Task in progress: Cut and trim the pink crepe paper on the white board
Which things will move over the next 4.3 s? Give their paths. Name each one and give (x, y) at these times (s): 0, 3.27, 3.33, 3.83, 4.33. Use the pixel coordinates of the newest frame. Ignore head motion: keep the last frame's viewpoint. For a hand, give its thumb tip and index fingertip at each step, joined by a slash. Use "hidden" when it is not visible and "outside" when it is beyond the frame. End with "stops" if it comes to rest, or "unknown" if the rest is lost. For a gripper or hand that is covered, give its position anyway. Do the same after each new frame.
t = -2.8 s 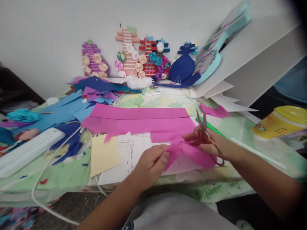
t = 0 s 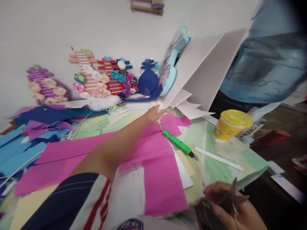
pale yellow card: (31, 204) hidden outside (9, 227) (0, 219)

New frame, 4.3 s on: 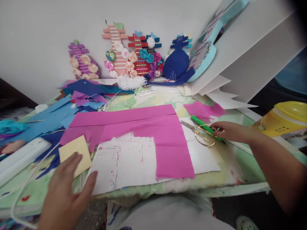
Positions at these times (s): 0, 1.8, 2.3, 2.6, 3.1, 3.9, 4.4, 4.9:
green and black utility knife: (206, 128) (278, 103) (190, 164) (223, 115) (182, 121) (177, 119) (176, 122) (178, 122)
left hand: (91, 174)/(84, 152) (156, 165)/(159, 163) (204, 151)/(195, 152) (216, 123)/(208, 125) (193, 166)/(180, 161) (178, 174)/(175, 153) (179, 177)/(174, 154) (179, 179)/(173, 153)
right hand: (215, 132)/(210, 131) (269, 119)/(237, 125) (163, 159)/(163, 157) unknown

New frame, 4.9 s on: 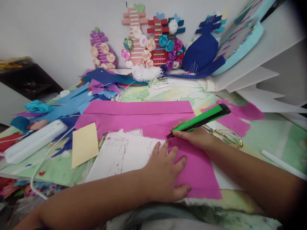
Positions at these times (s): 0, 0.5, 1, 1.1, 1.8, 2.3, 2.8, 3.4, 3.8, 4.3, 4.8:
right hand: (173, 132)/(173, 130) (172, 135)/(172, 132) (176, 131)/(176, 128) (175, 132)/(175, 128) (172, 134)/(171, 133) (175, 131)/(175, 129) (180, 126)/(178, 122) (176, 130)/(176, 126) (175, 131)/(175, 128) (173, 133)/(172, 131) (175, 131)/(175, 130)

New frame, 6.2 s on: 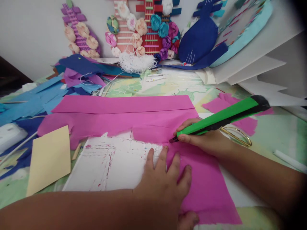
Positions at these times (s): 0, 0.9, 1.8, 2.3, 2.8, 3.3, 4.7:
green and black utility knife: (221, 118) (222, 113) (221, 112) (223, 114) (227, 115) (226, 113) (235, 116)
right hand: (178, 136)/(176, 135) (181, 133)/(180, 132) (182, 132)/(180, 131) (181, 133)/(180, 133) (181, 138)/(180, 137) (185, 134)/(184, 132) (184, 141)/(186, 135)

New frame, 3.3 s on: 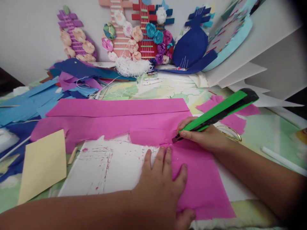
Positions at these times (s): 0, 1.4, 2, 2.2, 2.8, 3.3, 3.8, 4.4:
green and black utility knife: (216, 114) (224, 116) (224, 112) (225, 111) (222, 111) (226, 110) (245, 104) (245, 111)
right hand: (180, 134)/(180, 133) (180, 140)/(182, 135) (182, 136)/(185, 132) (182, 136)/(185, 133) (181, 137)/(184, 135) (181, 137)/(184, 135) (186, 130)/(189, 128) (191, 124)/(189, 119)

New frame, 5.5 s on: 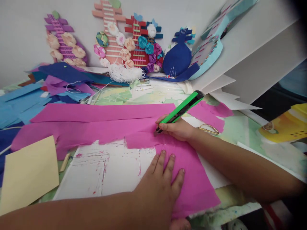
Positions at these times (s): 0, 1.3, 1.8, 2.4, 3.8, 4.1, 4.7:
green and black utility knife: (180, 112) (217, 120) (218, 119) (218, 121) (222, 120) stops
left hand: (193, 226)/(185, 172) (179, 170)/(176, 149) (179, 171)/(176, 148) stops
right hand: (160, 126)/(158, 122) (181, 137)/(181, 134) (182, 137)/(180, 134) (181, 139)/(178, 135) (182, 137)/(181, 136) stops

